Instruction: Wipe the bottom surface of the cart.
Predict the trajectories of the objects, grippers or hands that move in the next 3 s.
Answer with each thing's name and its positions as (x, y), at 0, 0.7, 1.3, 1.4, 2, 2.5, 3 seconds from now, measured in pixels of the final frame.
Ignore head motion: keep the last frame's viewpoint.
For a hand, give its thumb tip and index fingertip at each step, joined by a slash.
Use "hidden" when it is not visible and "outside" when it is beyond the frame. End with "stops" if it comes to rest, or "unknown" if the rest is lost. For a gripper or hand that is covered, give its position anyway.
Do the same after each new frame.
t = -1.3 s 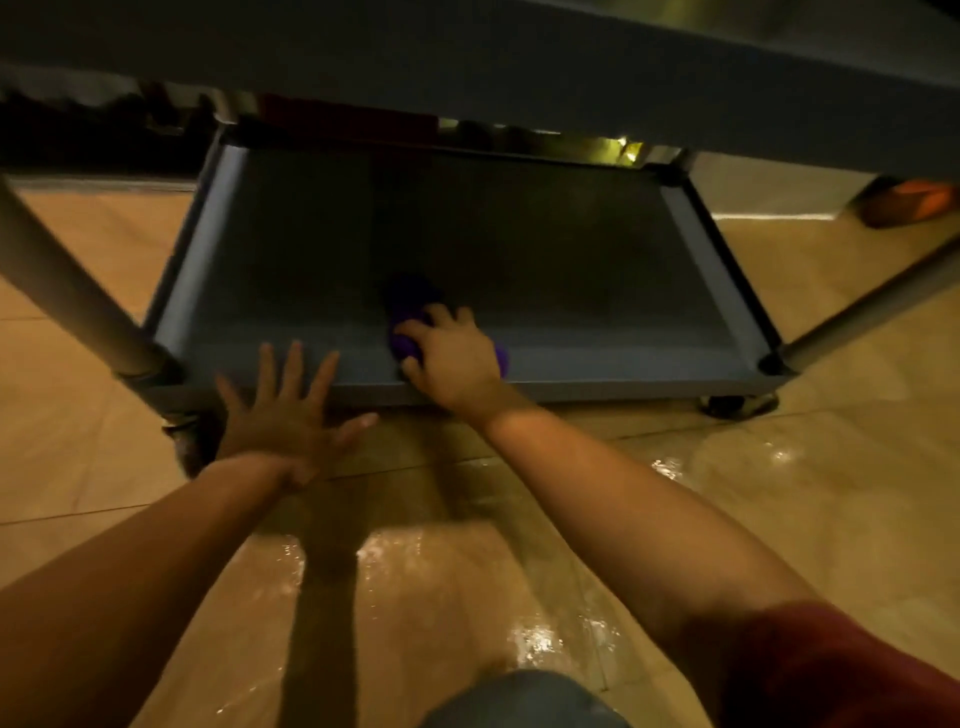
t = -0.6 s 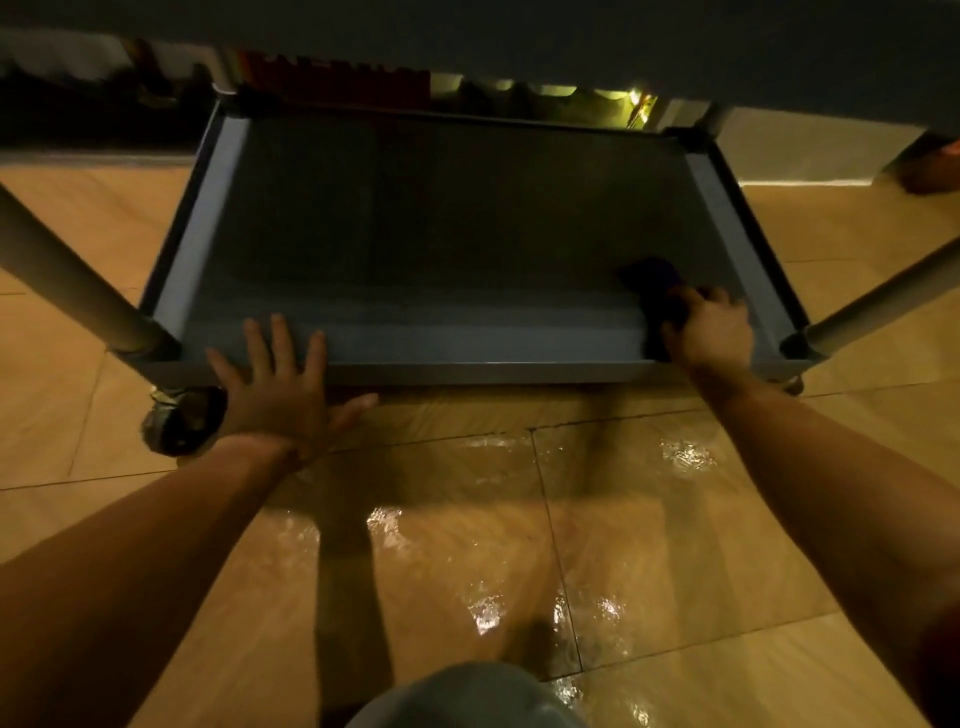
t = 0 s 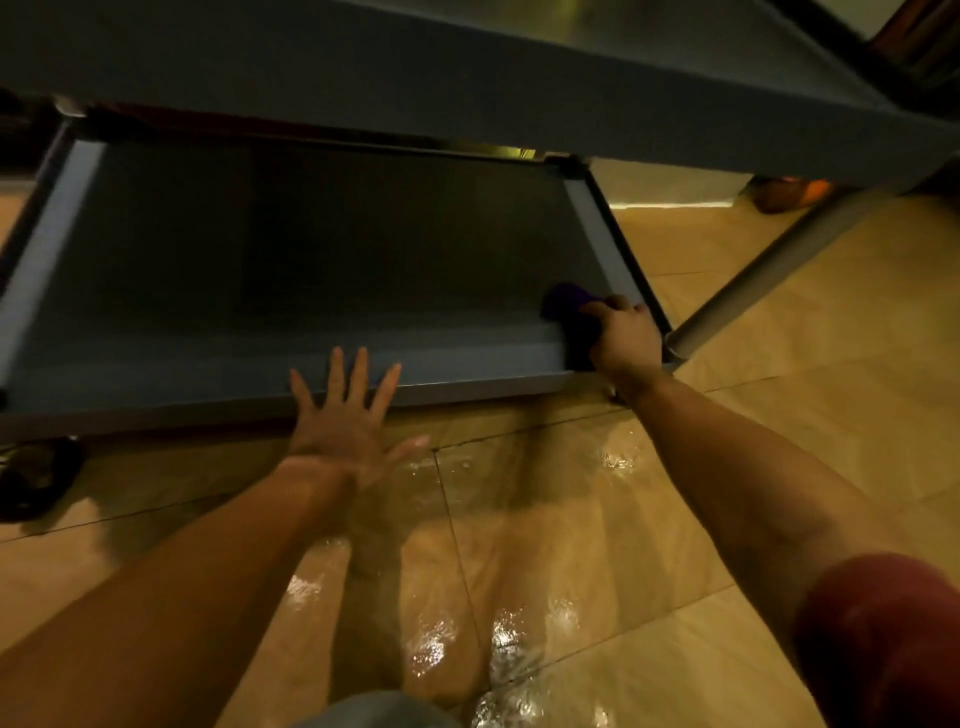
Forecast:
purple cloth: (578, 318) (780, 248) hidden hidden hidden hidden outside
left hand: (428, 431)/(399, 360) (752, 243)/(699, 253) unknown
right hand: (601, 339)/(584, 306) (894, 293)/(941, 130) unknown

